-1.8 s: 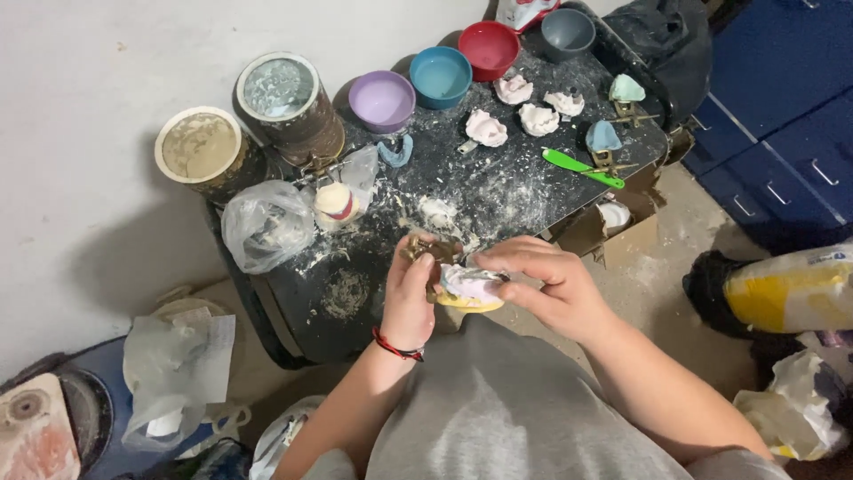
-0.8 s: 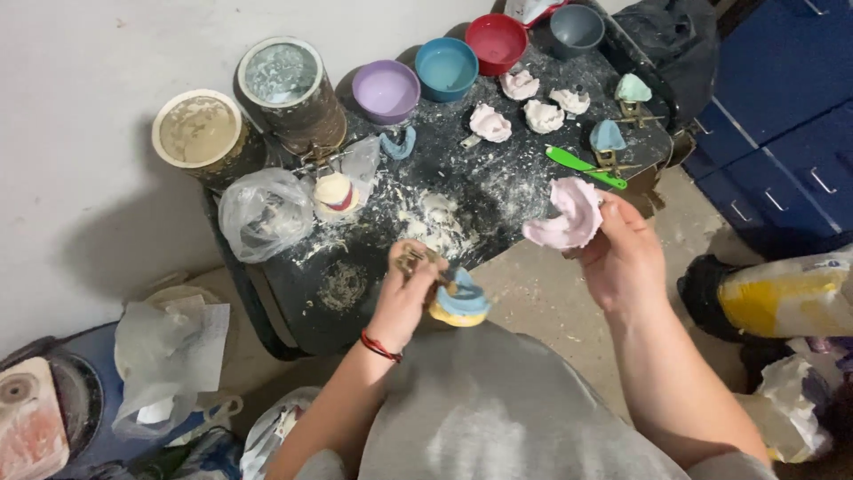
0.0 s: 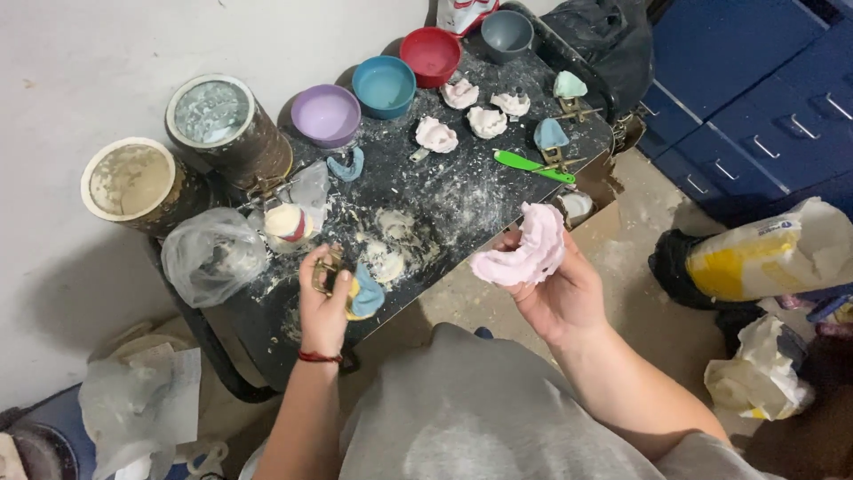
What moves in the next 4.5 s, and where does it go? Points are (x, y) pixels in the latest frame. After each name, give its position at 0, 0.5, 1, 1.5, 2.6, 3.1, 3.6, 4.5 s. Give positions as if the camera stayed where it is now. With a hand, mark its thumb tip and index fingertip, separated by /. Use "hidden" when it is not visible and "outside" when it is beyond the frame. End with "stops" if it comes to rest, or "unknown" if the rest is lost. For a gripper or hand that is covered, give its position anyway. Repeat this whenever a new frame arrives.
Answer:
pink dental impression: (528, 249) (499, 260) (439, 276) (434, 269) (437, 270) (434, 273) (431, 267) (431, 259)
blue lower dental cast on brass hinge: (357, 289) (341, 288) stops
left hand: (346, 276)/(328, 250) (328, 266)/(306, 247) (456, 275)/(450, 232) (445, 265)/(441, 234) (450, 266)/(445, 237) (446, 271)/(445, 242) (440, 266)/(434, 236) (437, 249)/(429, 225)
right hand: (552, 238)/(535, 220) (526, 239)/(505, 233) (465, 237)/(458, 236) (455, 258)/(456, 239) (463, 249)/(483, 246) (481, 234)/(490, 233) (458, 261)/(460, 257) (468, 244)/(461, 248)

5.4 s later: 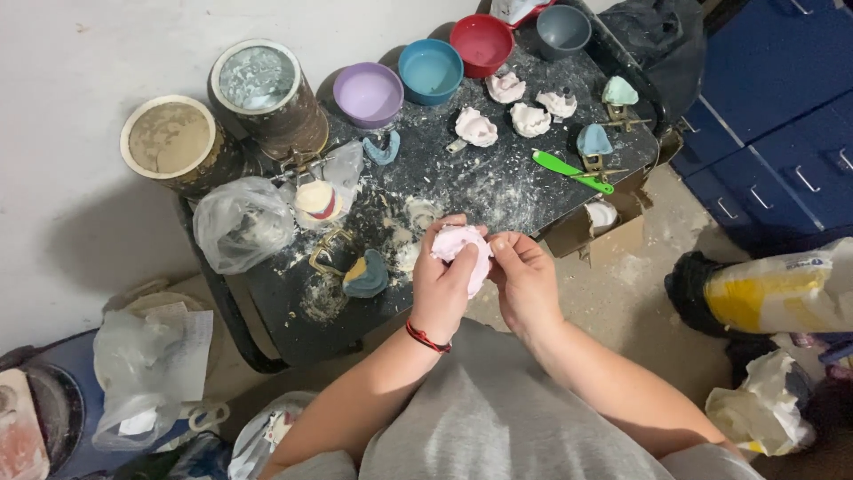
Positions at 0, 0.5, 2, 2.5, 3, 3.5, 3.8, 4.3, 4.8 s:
pink dental impression: (462, 253) (460, 253) (476, 275) (476, 214) (498, 187) (507, 169) stops
blue lower dental cast on brass hinge: (361, 272) (361, 272) (361, 272) (361, 272) (361, 272) (361, 272) (361, 272) (356, 275) (531, 311)
left hand: (471, 242)/(463, 220) (472, 247)/(463, 223) (480, 264)/(482, 250) (484, 218)/(472, 202) (494, 178)/(508, 173) (438, 269)/(433, 255) (397, 300)/(305, 263) (381, 294)/(336, 250) (520, 356)/(524, 271)
right hand: (495, 241)/(489, 246) (484, 253)/(486, 250) (739, 135)/(746, 134) (696, 187)/(697, 183) (642, 254)/(641, 247) (615, 211)/(614, 218) (555, 228)/(542, 218) (455, 280)/(445, 275) (572, 267)/(554, 284)

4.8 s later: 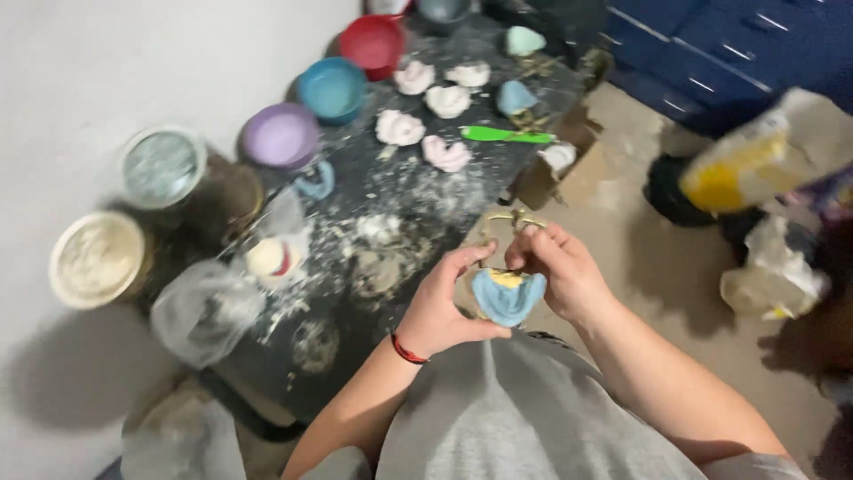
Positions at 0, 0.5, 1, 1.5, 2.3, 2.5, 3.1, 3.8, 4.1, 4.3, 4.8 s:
blue lower dental cast on brass hinge: (507, 288) (701, 254) (832, 192) (728, 132) (741, 153) (762, 179) (846, 242) outside outside outside outside
blue upper dental cast on brass hinge: (516, 100) (516, 100) (516, 100) (512, 102) (763, 20) (807, 61) outside outside (852, 10) outside outside
left hand: (511, 335)/(486, 253) (726, 248)/(715, 223) (738, 137)/(715, 164) (532, 119)/(487, 89) (774, 50)/outside (818, 97)/(831, 31) outside outside outside outside outside
right hand: (531, 230)/(522, 252) (757, 194)/(719, 216) outside (761, 114)/(752, 113) (792, 76)/(743, 116) (845, 103)/(762, 122) outside/(829, 194) outside/(841, 44) outside outside outside

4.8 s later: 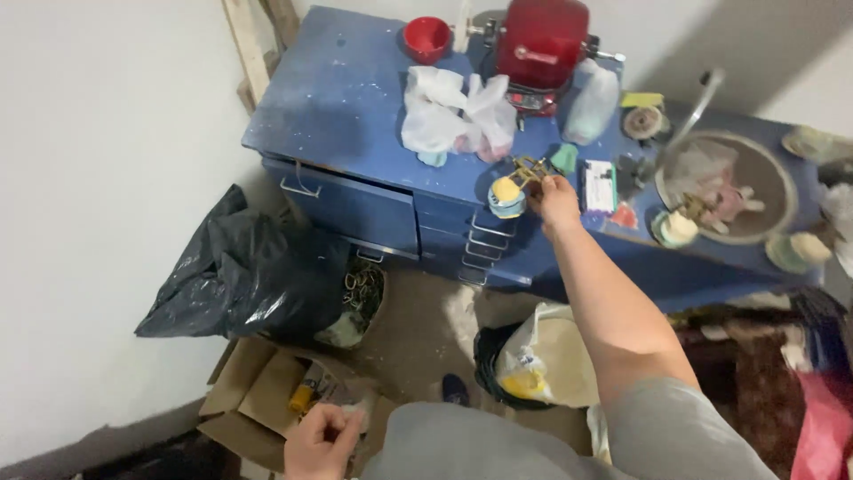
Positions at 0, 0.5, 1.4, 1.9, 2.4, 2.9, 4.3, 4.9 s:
blue lower dental cast on brass hinge: (508, 201) (520, 188) hidden hidden hidden hidden hidden hidden
left hand: (360, 414)/(343, 436) (342, 462)/(343, 452) outside outside outside outside outside outside
right hand: (549, 176)/(539, 178) (562, 178)/(573, 164) outside outside outside outside outside outside

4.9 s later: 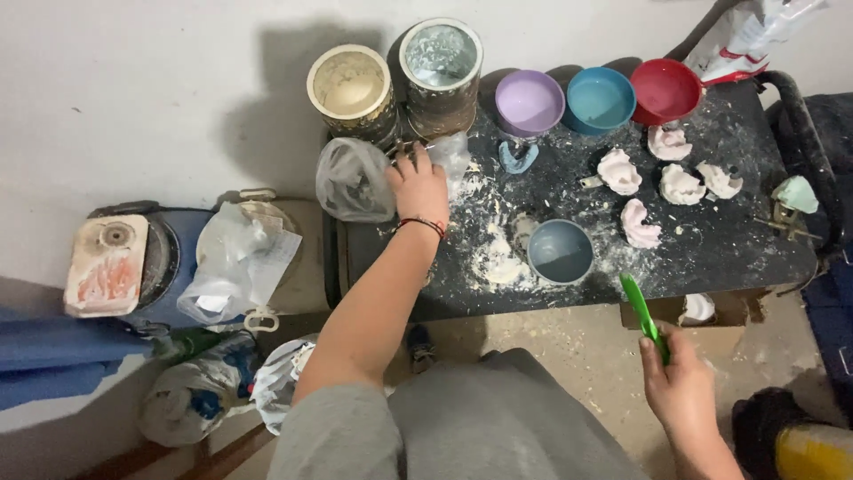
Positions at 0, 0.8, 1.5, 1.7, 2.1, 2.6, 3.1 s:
green spatula: (644, 317) (586, 239) hidden hidden hidden hidden hidden
clear plastic bag: (355, 180) (351, 186) (361, 390) (318, 448) outside outside hidden
left hand: (429, 191)/(432, 168) (314, 194)/(299, 164) (345, 418)/(328, 405) outside outside outside outside
right hand: (647, 344)/(653, 328) (619, 280)/(633, 244) (378, 379)/(342, 380) (308, 424)/(302, 421) outside outside outside

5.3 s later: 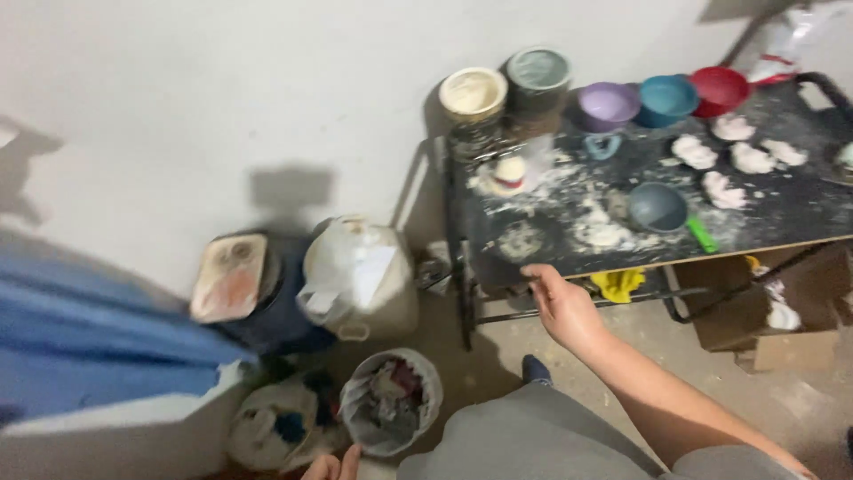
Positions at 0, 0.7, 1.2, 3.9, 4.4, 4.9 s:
blue horseshoe-shaped dental cast: (602, 147) (604, 132) (630, 147) hidden (630, 156) (630, 156)
pink plastic bottle: hidden hidden hidden outside (394, 400) (545, 271)
left hand: (367, 447)/(362, 442) (466, 366)/(442, 356) (465, 379)/(452, 377) outside (404, 397)/(388, 371) (520, 270)/(535, 258)
right hand: (535, 290)/(525, 271) (579, 180)/(573, 164) (575, 173)/(572, 163) outside/(325, 479) (433, 438)/(429, 429) (558, 324)/(571, 316)

